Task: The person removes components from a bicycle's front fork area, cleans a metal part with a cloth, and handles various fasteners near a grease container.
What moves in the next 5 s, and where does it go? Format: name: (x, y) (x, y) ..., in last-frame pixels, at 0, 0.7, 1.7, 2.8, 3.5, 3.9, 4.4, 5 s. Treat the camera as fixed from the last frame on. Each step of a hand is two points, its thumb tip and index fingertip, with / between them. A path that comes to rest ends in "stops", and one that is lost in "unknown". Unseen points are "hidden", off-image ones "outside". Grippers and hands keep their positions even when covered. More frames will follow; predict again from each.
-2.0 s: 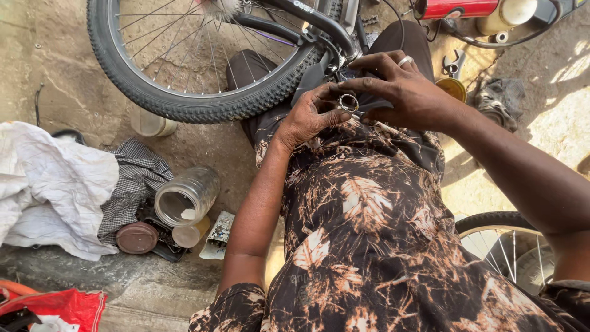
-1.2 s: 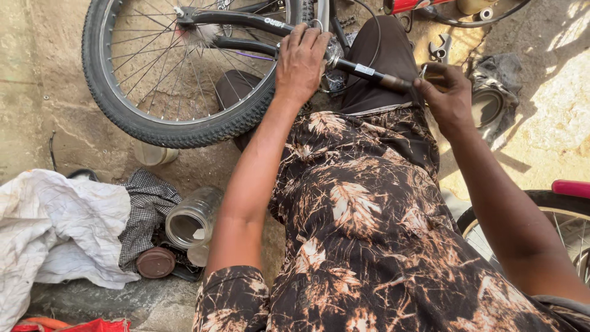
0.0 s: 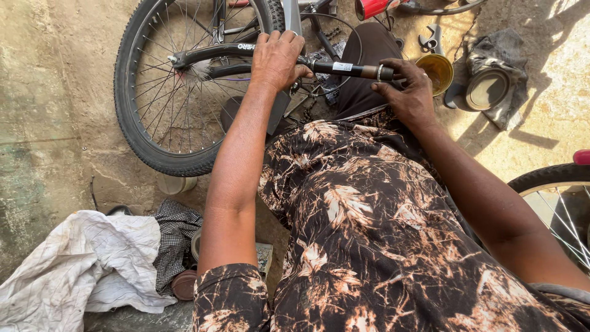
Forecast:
bicycle front wheel with black fork: (205, 65) (199, 68) (192, 70) (185, 77) (174, 80) (173, 80) (168, 80) (179, 71)
red bicycle frame: (373, 7) (373, 7) (373, 7) (373, 7) (373, 7) (373, 7) (373, 7) (430, 20)
silver bearing ring: (380, 73) hidden hidden (305, 57) (285, 54) (287, 56) (283, 54) (301, 60)
left hand: (311, 79)/(298, 45) (302, 78)/(302, 49) (300, 74)/(297, 48) (294, 65)/(287, 42) (276, 65)/(268, 37) (276, 68)/(268, 47) (273, 64)/(266, 43) (225, 67)/(195, 46)
right hand: (373, 88)/(381, 65) (314, 85)/(322, 64) (312, 80)/(310, 42) (377, 74)/(384, 55) (387, 102)/(390, 83) (413, 81)/(417, 68) (418, 82)/(424, 68) outside/(425, 3)

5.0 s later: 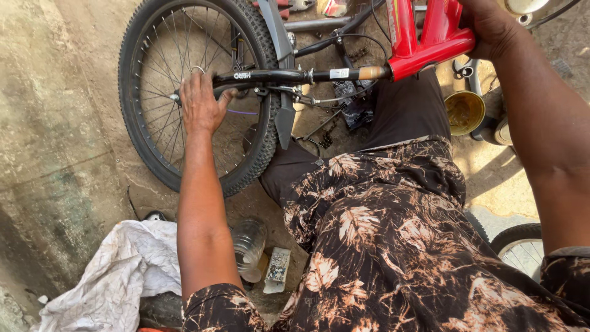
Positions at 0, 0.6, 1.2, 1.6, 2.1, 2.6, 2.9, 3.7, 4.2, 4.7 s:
bicycle front wheel with black fork: (201, 94) (201, 115) (193, 129) (195, 100) (205, 102) (207, 108) (204, 107) (218, 106) (219, 116) (230, 126)
red bicycle frame: (429, 37) (426, 9) (396, 12) (390, 11) (387, 10) (388, 9) (392, 11) (391, 7) (387, 7) (396, 11)
silver bearing ring: (311, 76) (315, 85) (314, 87) (335, 74) hidden hidden hidden hidden hidden hidden
left hand: (240, 89)/(212, 72) (246, 103)/(222, 98) (241, 118)/(218, 113) (259, 105)/(235, 97) (270, 107)/(249, 101) (267, 111)/(242, 105) (270, 113)/(245, 106) (268, 101)/(245, 94) (266, 103)/(247, 101) (280, 107)/(258, 107)
right hand: outside/(433, 10) outside/(434, 3) (416, 8)/(407, 14) (408, 12)/(399, 19) outside/(397, 14) outside/(388, 19) outside/(396, 11) (426, 14)/(407, 18) (416, 51)/(407, 31) (426, 56)/(418, 34)

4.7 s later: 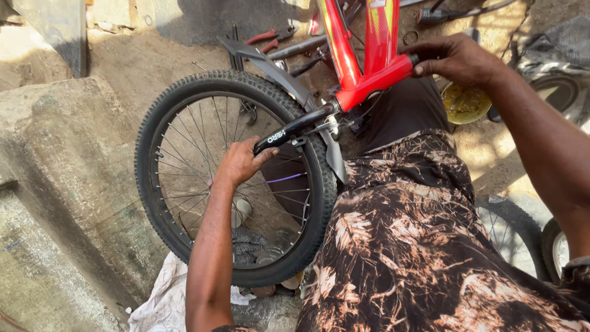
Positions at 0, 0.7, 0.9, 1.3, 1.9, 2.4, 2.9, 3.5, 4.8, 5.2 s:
bicycle front wheel with black fork: (236, 175) (238, 171) (240, 173) (246, 174) (242, 174) (242, 174) (240, 175) (249, 174) stops
red bicycle frame: (367, 51) (371, 50) (369, 50) (365, 47) (370, 36) stops
silver bearing ring: hidden hidden hidden hidden hidden hidden (228, 134) (268, 113) (314, 95) (311, 96)
flat black spanner: hidden hidden hidden hidden hidden hidden (497, 99) (490, 103) (451, 100) (433, 114)
left hand: (278, 149)/(260, 149) (282, 147)/(263, 143) (280, 146)/(259, 141) (275, 138)/(259, 132) (273, 139)/(257, 138) (270, 136)/(254, 136) (252, 137)/(243, 135) (298, 127)/(283, 116) (341, 115)/(330, 102) (339, 117)/(327, 104)
right hand: (416, 73)/(404, 51) (419, 79)/(406, 56) (416, 77)/(404, 53) (412, 80)/(402, 56) (422, 53)/(412, 43) (412, 65)/(409, 55) (525, 69)/(549, 56) (468, 76)/(485, 64) (431, 95)/(454, 59) (422, 101)/(440, 66)

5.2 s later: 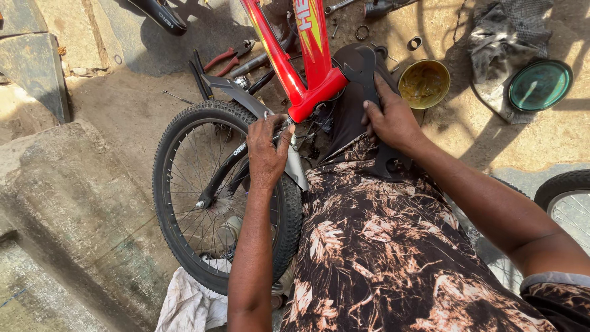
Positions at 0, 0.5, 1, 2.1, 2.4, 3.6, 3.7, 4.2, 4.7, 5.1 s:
silver bearing ring: (266, 114) hidden hidden (342, 126) (348, 136) hidden hidden hidden hidden hidden
black headset cup: hidden hidden hidden (353, 111) (351, 123) hidden hidden (346, 80) (346, 90) (345, 99)
flat black spanner: (376, 111) (375, 111) (510, 25) outside stops
greasy grey rag: (505, 51) (505, 51) (505, 51) (505, 51) (505, 51) (364, 55) (361, 59) (357, 66) (366, 80) (347, 78)
left hand: (295, 129)/(284, 119) (292, 127)/(284, 120) (298, 163)/(298, 147) (335, 119)/(344, 116) (341, 126)/(348, 121) (367, 74)/(378, 66) (371, 74)/(381, 70) (343, 88)/(351, 84) (342, 103)/(343, 95) (346, 125)/(339, 113)
right hand: (369, 100)/(380, 65) (367, 104)/(378, 70) (478, 16)/outside (359, 129)/(351, 93) (389, 89)/(398, 55) (385, 69)/(389, 45) (386, 52)/(384, 54) (360, 77)/(357, 71) (365, 91)/(356, 91) (364, 121)/(360, 109)

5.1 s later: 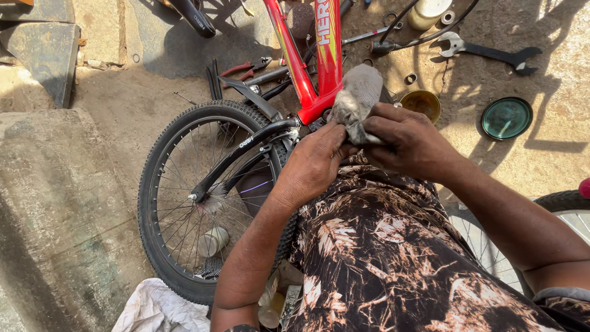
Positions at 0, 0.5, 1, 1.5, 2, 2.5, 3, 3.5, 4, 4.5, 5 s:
black headset cup: (355, 121) (354, 131) (352, 141) (345, 130) hidden hidden hidden hidden (349, 142) (350, 150) (349, 160)
greasy grey rag: (358, 103) (358, 115) (365, 136) (375, 115) (351, 115) (364, 101) (357, 99) (353, 101) (537, 83) (513, 66) (513, 66)
left hand: (353, 145)/(347, 133) (381, 162)/(376, 155) (354, 152)/(348, 138) (350, 139)/(343, 132) (355, 156)/(346, 141) (353, 157)/(345, 144) (357, 160)/(345, 142) (359, 155)/(349, 130) (356, 160)/(348, 147) (354, 168)/(352, 155) (339, 167)/(350, 159)
right hand: (369, 144)/(367, 133) (362, 137)/(356, 122) (376, 146)/(373, 145) (397, 112)/(386, 125) (370, 147)/(363, 136) (366, 156)/(360, 139) (364, 142)/(362, 129) (369, 139)/(368, 128) (558, 91)/(565, 85) (378, 148)/(369, 128) (358, 180)/(352, 152)

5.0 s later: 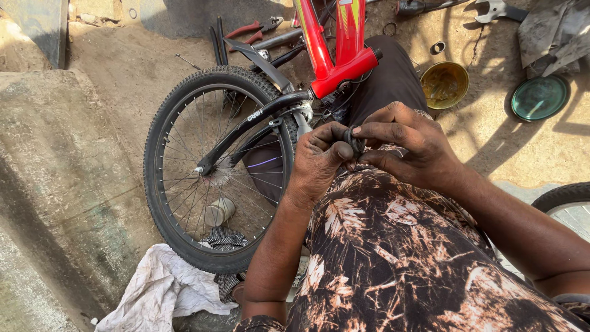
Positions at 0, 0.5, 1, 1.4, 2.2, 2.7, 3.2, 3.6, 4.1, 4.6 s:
bicycle front wheel with black fork: (221, 170) (221, 170) (221, 170) (221, 170) (221, 170) (221, 170) (211, 163) (213, 156) (207, 161) (201, 172)
silver bearing ring: hidden hidden hidden hidden hidden hidden (231, 273) (239, 256) (232, 273) (222, 284)
black headset cup: (355, 141) (353, 134) (354, 137) (355, 135) (351, 134) (371, 113) (369, 69) (368, 42) (367, 13) (367, 13)
left hand: (344, 149)/(354, 139) (350, 141)/(357, 136) (335, 136)/(347, 133) (334, 134)/(344, 137) (327, 135)/(339, 136) (323, 144)/(334, 145) (228, 260)/(226, 265) (207, 247)/(225, 249) (205, 258)/(223, 255) (201, 267)/(214, 268)
right hand: (362, 163)/(359, 132) (360, 160)/(364, 130) (361, 157)/(373, 113) (353, 155)/(345, 122) (353, 154)/(340, 121) (374, 117)/(368, 114) (464, 46)/(473, 41) (438, 79)/(440, 75) (491, 88)/(533, 82) (474, 95)/(524, 87)

